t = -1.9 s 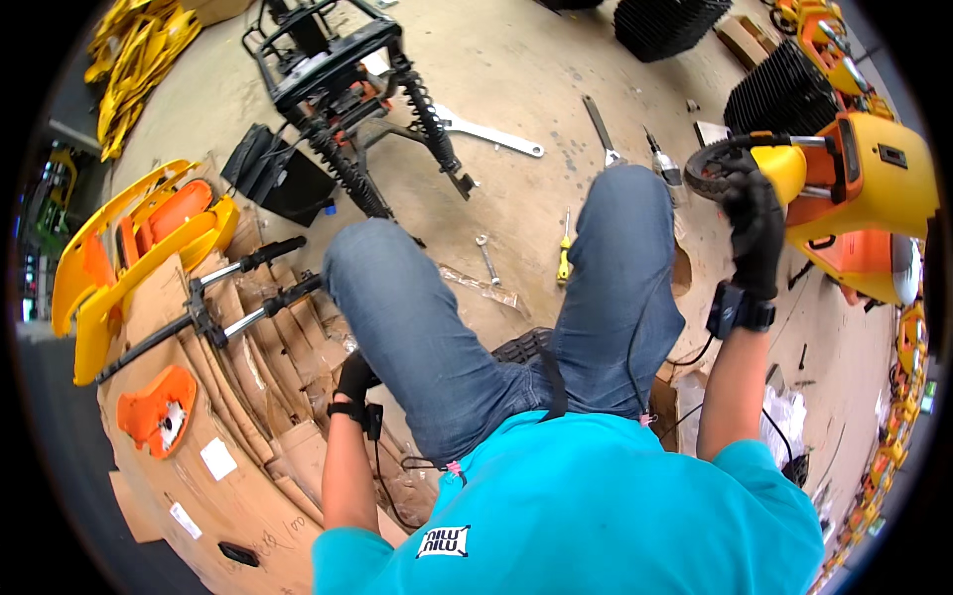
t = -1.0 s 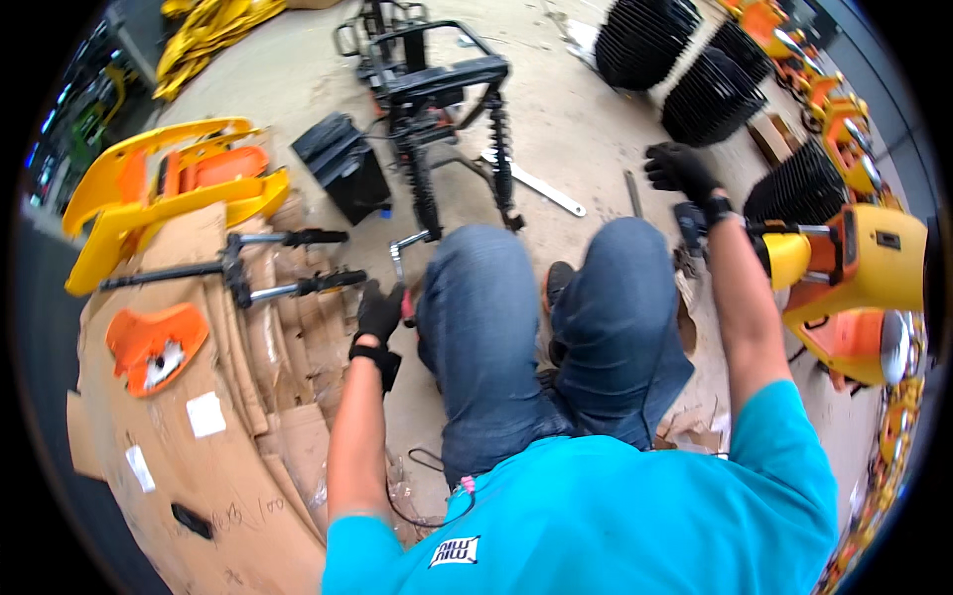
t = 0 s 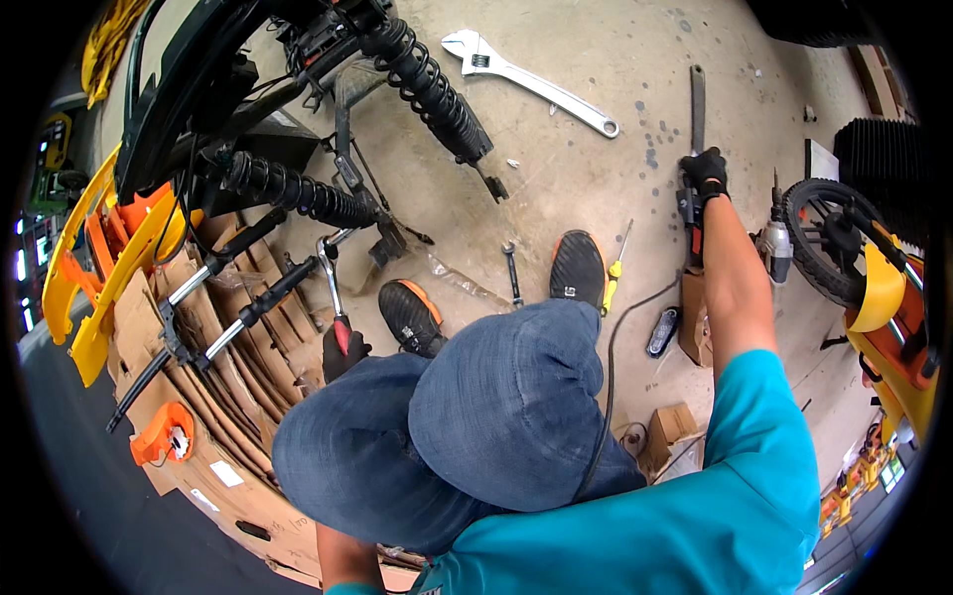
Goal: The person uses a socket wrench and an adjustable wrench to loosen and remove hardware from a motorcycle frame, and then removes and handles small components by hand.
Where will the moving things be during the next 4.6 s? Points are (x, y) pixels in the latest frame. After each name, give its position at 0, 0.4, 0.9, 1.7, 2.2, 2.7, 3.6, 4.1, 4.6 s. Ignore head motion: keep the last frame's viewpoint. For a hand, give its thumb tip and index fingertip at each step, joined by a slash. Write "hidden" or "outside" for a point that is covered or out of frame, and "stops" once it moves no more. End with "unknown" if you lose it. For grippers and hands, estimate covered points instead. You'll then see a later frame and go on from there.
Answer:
red-handled ratchet socket wrench: (334, 293) (331, 292) (340, 296) (342, 286) (362, 259) (338, 292) (359, 257) (338, 296) (337, 306)
dark-handled adjustable wrench: (697, 141) (638, 151) (645, 157) (650, 153) hidden (518, 454) (623, 448) (701, 568) (718, 481)
left hand: (354, 333)/(343, 323) (355, 332)/(346, 324) (366, 329)/(362, 328) (371, 299)/(370, 297) (390, 263)/(388, 268) (370, 293)/(372, 295) (394, 284)/(395, 279) (363, 304)/(372, 302) (363, 314)/(364, 311)
right hand: (684, 159)/(706, 153) (638, 165)/(637, 150) (640, 162)/(630, 153) (640, 160)/(615, 137) unknown

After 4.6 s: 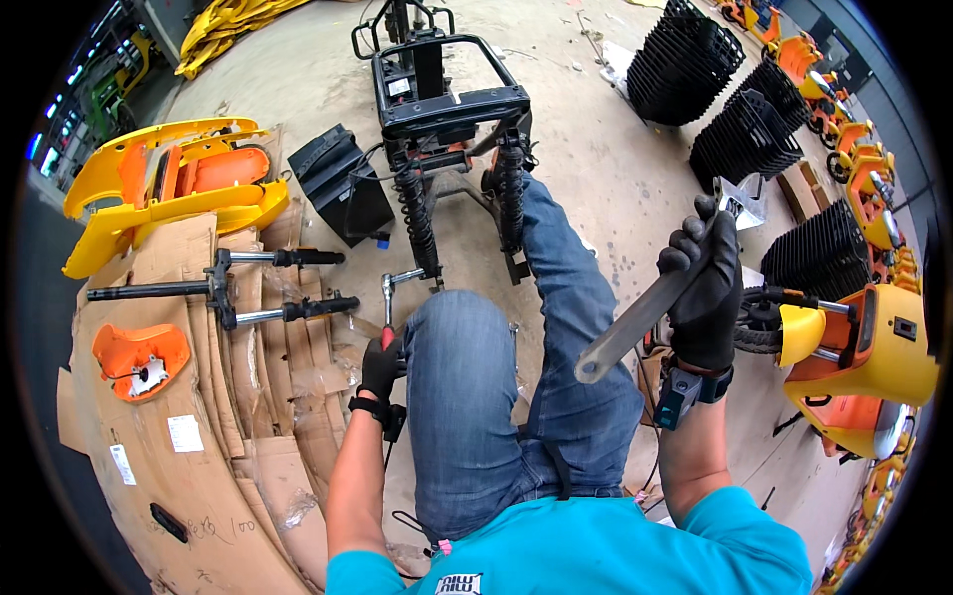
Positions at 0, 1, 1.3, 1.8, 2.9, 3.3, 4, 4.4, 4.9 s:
dark-handled adjustable wrench: (673, 283) (622, 273) (548, 290) (505, 307) (499, 332) (493, 333) (492, 317) (490, 313) (485, 314)
right hand: (731, 218)/(702, 202) (650, 220)/(625, 204) (540, 247)/(533, 242) (481, 278)/(479, 289) (474, 300)/(473, 318) (470, 302)/(470, 321) (464, 298)/(471, 312) (466, 297)/(472, 299) (460, 303)/(470, 300)

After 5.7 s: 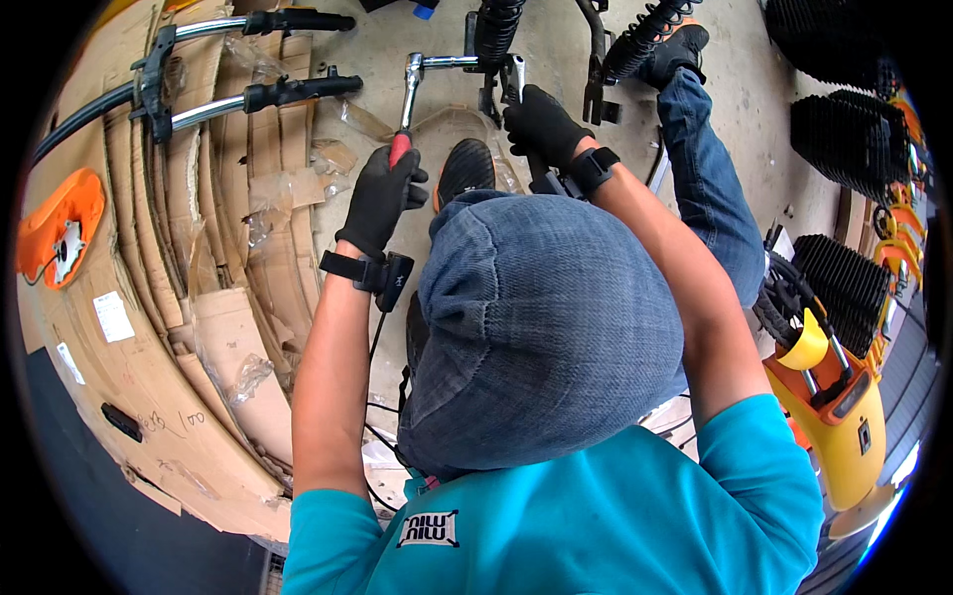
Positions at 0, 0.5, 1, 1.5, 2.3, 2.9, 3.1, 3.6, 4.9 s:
red-handled ratchet socket wrench: (405, 123) (407, 124) (406, 124) (406, 124) (404, 124) (407, 124) (405, 125) (406, 124) (409, 68)
dark-handled adjustable wrench: (532, 141) (537, 137) (552, 129) (571, 117) (537, 109) (542, 101) (541, 99) (544, 97) (554, 128)
left hand: (414, 151)/(414, 156) (414, 150)/(415, 161) (415, 151)/(415, 161) (415, 153)/(414, 161) (409, 152)/(409, 162) (413, 151)/(412, 159) (412, 153)/(413, 156) (416, 153)/(415, 156) (396, 47)/(416, 55)
right hand: (503, 117)/(510, 113) (513, 128)/(518, 123) (511, 98)/(520, 105) (523, 90)/(527, 97) (517, 96)/(522, 109) (512, 79)/(531, 95) (526, 106)/(532, 103) (522, 101)/(525, 93) (525, 124)/(536, 118)

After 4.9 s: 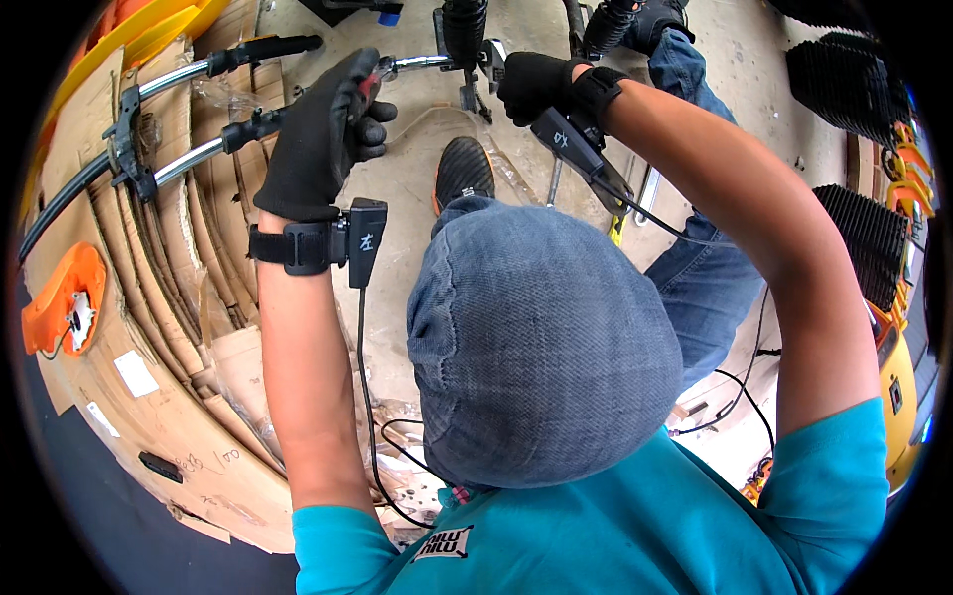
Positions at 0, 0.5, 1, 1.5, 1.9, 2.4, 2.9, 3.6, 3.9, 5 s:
red-handled ratchet socket wrench: (372, 82) (380, 110) (389, 110) (386, 112) (390, 113) (386, 116) (385, 117) (391, 131) stops
dark-handled adjustable wrench: (543, 112) (546, 118) (546, 123) (543, 129) (538, 131) (532, 133) (533, 132) (535, 127) (534, 125) (530, 119)
left hand: (353, 64)/(379, 66) (378, 136)/(379, 118) (398, 135)/(400, 142) (397, 133)/(389, 119) (391, 134)/(375, 107) (409, 147)/(393, 111) (354, 124)/(381, 112) (378, 82)/(410, 93) (382, 86)/(407, 92) (388, 86)/(404, 89)
right hand: (513, 113)/(523, 105) (511, 118)/(521, 109) (517, 126)/(520, 120) (523, 149)/(525, 146) (511, 139)/(510, 138) (513, 147)/(513, 141) (514, 143)/(516, 137) (522, 139)/(523, 137) stops

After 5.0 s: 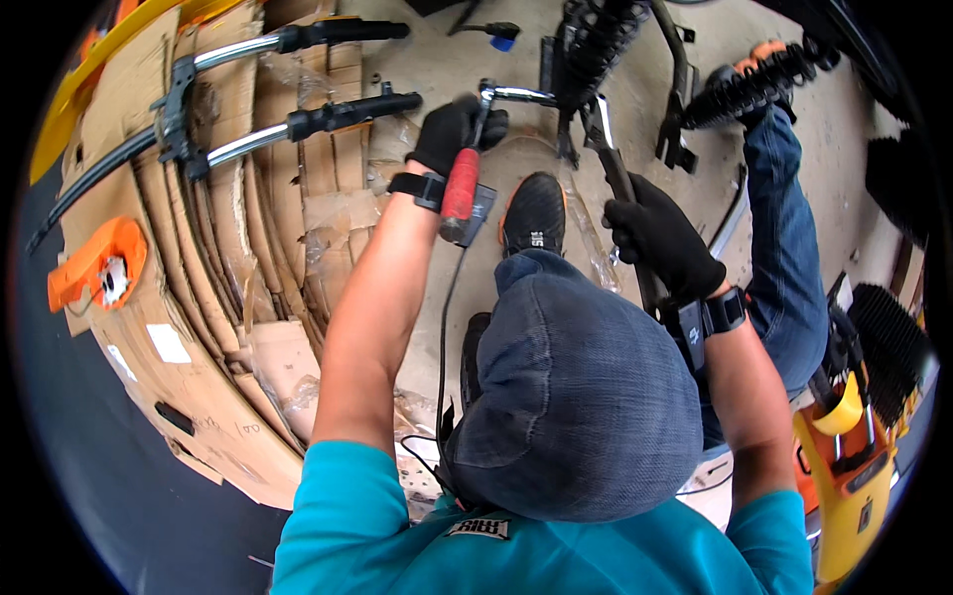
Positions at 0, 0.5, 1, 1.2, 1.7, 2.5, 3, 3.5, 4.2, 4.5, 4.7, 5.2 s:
red-handled ratchet socket wrench: (471, 149) (517, 151) (522, 145) (509, 151) (485, 145) (448, 109) (471, 140) (501, 164) (518, 195) (524, 199) (522, 195) (449, 169)
dark-handled adjustable wrench: (621, 186) (626, 180) (625, 181) (622, 186) (634, 192) (602, 162) stops
left hand: (478, 99)/(494, 105) (498, 110)/(514, 111) (489, 95)/(501, 98) (495, 94)/(500, 92) (491, 95)/(490, 98) (470, 83)/(483, 86) (451, 86)/(425, 86) (436, 132)/(433, 94) (452, 162)/(437, 124) (459, 174)/(446, 133) (461, 168)/(461, 137) (454, 169)/(473, 164)
right hand: (613, 207)/(612, 205) (623, 209)/(616, 188) (615, 196)/(625, 165) (616, 205)/(621, 162) (623, 214)/(626, 178) (517, 174)/(514, 191) (485, 196)/(497, 188) (543, 240)/(543, 208) (570, 275)/(568, 227) (572, 278)/(571, 232) (566, 270)/(567, 227) (503, 233)/(507, 190)

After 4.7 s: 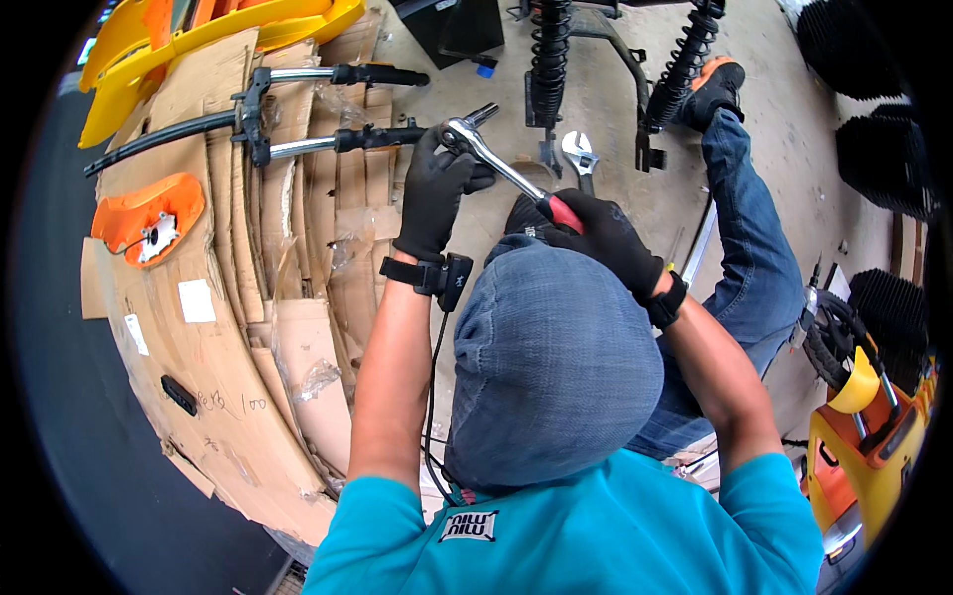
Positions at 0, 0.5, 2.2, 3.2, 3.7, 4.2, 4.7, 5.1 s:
red-handled ratchet socket wrench: (515, 176) (462, 173) (482, 180) (481, 174) (483, 173) (483, 174) (482, 171) (474, 167)
dark-handled adjustable wrench: (587, 184) (587, 184) (593, 204) (605, 197) (610, 186) (601, 165) (586, 172) (570, 168)
left hand: (471, 157)/(470, 140) (466, 175)/(481, 174) (486, 185)/(500, 183) (494, 210)/(490, 213) (496, 217)/(490, 216) (498, 218)/(492, 217) (482, 196)/(485, 207) (475, 189)/(480, 206)
right hand: (553, 230)/(552, 199) (504, 218)/(507, 187) (589, 247)/(608, 232) (605, 232)/(608, 244) (612, 219)/(617, 231) (607, 207)/(614, 208) (589, 213)/(593, 211) (575, 218)/(579, 208)

